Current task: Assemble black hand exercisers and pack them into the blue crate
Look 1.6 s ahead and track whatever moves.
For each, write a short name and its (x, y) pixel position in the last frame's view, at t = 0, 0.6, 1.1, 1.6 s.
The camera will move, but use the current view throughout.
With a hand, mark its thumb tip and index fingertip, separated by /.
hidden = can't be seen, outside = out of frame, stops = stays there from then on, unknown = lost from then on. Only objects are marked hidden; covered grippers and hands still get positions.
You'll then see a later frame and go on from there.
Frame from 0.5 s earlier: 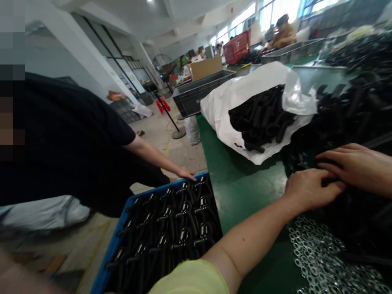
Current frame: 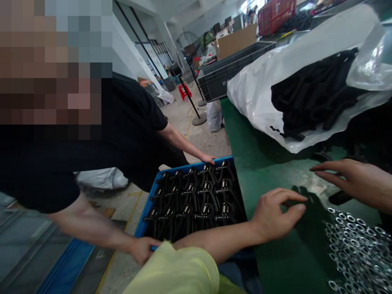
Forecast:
blue plastic crate of hand exercisers: (191, 200) (186, 211) (178, 198) (175, 198)
left hand: (306, 209)/(311, 204) (206, 243)/(211, 256) (190, 227)/(189, 230) (186, 227)/(185, 232)
right hand: (307, 176)/(303, 174) (230, 220)/(227, 222) (228, 246)/(229, 249) (228, 246)/(229, 249)

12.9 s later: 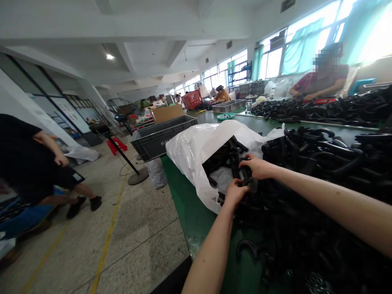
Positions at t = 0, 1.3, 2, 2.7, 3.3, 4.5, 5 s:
left hand: (249, 189)/(244, 182) outside/(283, 251) outside/(285, 279) outside unknown

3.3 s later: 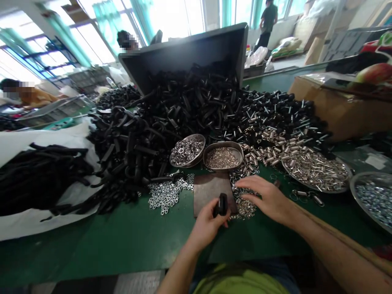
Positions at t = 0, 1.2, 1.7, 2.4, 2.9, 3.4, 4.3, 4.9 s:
black handle with metal sleeve: (222, 205) (176, 207) (173, 212) stops
left hand: (232, 212)/(230, 205) (175, 209)/(171, 199) (238, 193)/(241, 186) (231, 216)/(235, 211) (248, 241)/(247, 218) (243, 223)/(247, 214) (237, 196)/(238, 198) (233, 178)/(233, 180)
right hand: (244, 196)/(235, 190) (268, 194)/(261, 190) (246, 181)/(240, 180) (253, 204)/(248, 194) (249, 212)/(241, 203) (249, 201)/(242, 197) (251, 195)/(251, 196) (243, 191)/(240, 191)

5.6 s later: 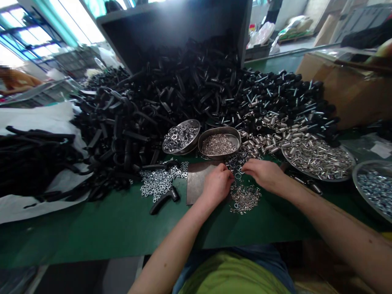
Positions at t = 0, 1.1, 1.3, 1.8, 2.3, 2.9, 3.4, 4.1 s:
left hand: (232, 179)/(233, 179) (237, 174)/(237, 176) (240, 167)/(239, 169) (241, 169)/(243, 166) (244, 190)/(243, 192) (245, 190)/(242, 191) (243, 176)/(243, 178) (236, 209)/(239, 208)
right hand: (248, 169)/(243, 169) (254, 189)/(252, 193) (253, 184)/(252, 185) (254, 181)/(247, 183) (253, 175)/(249, 174) (252, 170)/(250, 168) (255, 181)/(251, 181) (248, 200)/(248, 201)

